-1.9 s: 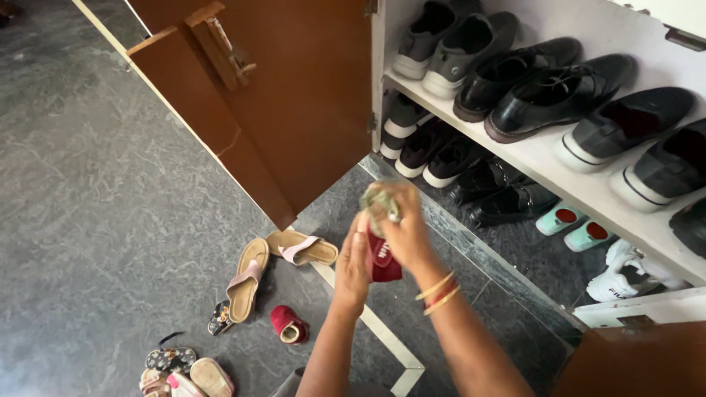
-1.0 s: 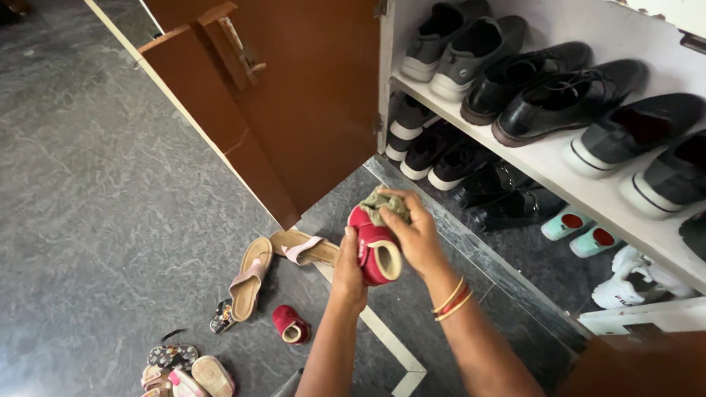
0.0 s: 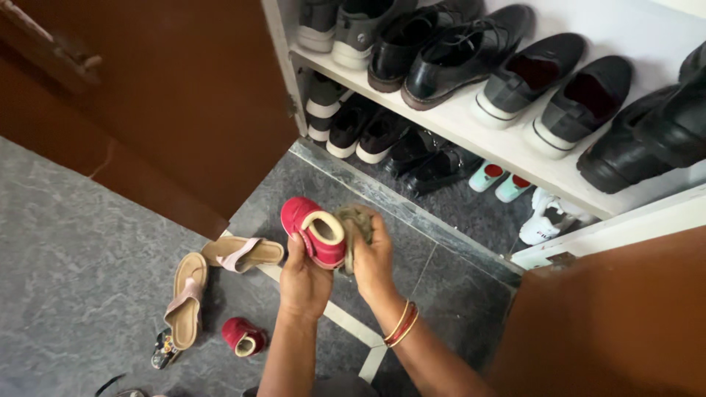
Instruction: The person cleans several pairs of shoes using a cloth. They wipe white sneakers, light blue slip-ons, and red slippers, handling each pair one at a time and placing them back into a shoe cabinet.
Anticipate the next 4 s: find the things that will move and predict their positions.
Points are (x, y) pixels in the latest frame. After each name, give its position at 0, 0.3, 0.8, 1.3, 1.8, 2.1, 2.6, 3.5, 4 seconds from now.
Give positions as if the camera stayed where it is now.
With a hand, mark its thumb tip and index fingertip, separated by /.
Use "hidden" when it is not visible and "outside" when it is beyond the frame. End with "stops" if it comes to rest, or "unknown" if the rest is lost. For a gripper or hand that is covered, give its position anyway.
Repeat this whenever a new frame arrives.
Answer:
small red child's shoe: (313, 232) (313, 222) (320, 223) (304, 223) (314, 226) (331, 234) (319, 228) (288, 245) (296, 254)
olive green cloth: (355, 229) (360, 231) (363, 224) (348, 233) (348, 249) (353, 228) (338, 249) (306, 258) (289, 236)
left hand: (292, 232)/(314, 215) (317, 229)/(318, 207) (341, 232)/(315, 216) (323, 231)/(303, 219) (292, 227)/(282, 216) (314, 226)/(326, 211) (298, 224)/(313, 213) (311, 274)/(271, 228) (317, 261)/(269, 221)
right hand: (348, 224)/(351, 211) (378, 222)/(365, 209) (355, 227)/(361, 210) (345, 245)/(346, 223) (341, 256)/(345, 232) (349, 231)/(356, 211) (326, 255)/(336, 242) (312, 262)/(294, 239) (296, 243)/(280, 220)

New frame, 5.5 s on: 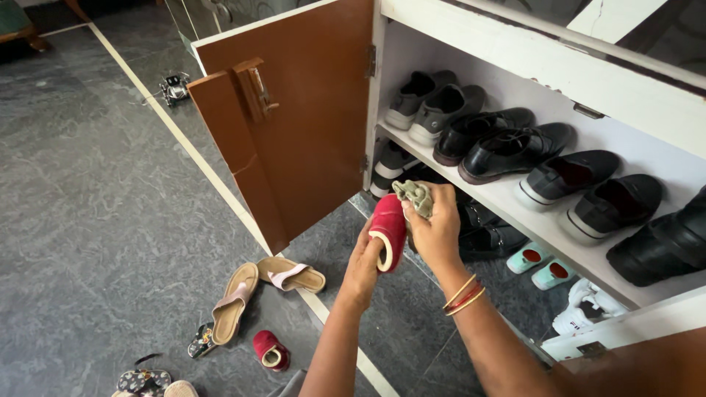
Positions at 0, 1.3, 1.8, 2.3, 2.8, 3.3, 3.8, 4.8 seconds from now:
small red child's shoe: (387, 232) (386, 238) (348, 222) (350, 225) (396, 238) (400, 227) (391, 233) (386, 233)
olive green cloth: (415, 198) (418, 199) (390, 254) (388, 256) (416, 206) (446, 218) (405, 238) (401, 243)
left hand: (377, 236)/(376, 217) (393, 238)/(403, 236) (350, 220)/(360, 215) (358, 225)/(356, 217) (400, 257)/(382, 225) (406, 248)/(383, 226) (402, 253)/(381, 217) (398, 253)/(377, 216)
right hand: (403, 206)/(412, 190) (405, 204)/(412, 191) (393, 237)/(384, 234) (388, 242)/(390, 233) (401, 210)/(417, 197) (434, 214)/(446, 199) (402, 244)/(402, 225) (394, 248)/(395, 229)

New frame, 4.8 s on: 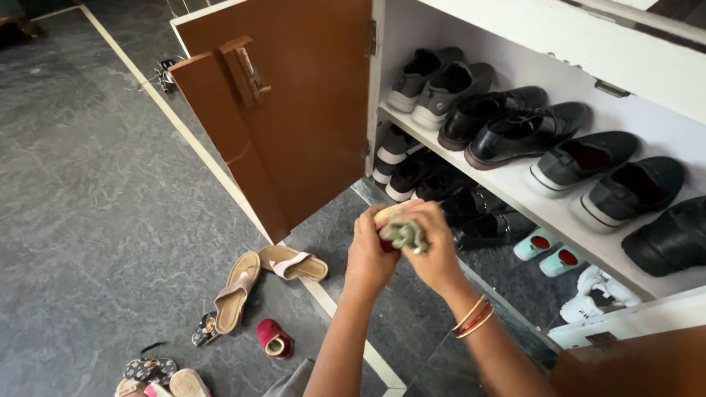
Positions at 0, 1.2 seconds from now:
small red child's shoe: (389, 224) (381, 203)
left hand: (402, 244)/(380, 205) (375, 221)/(366, 215)

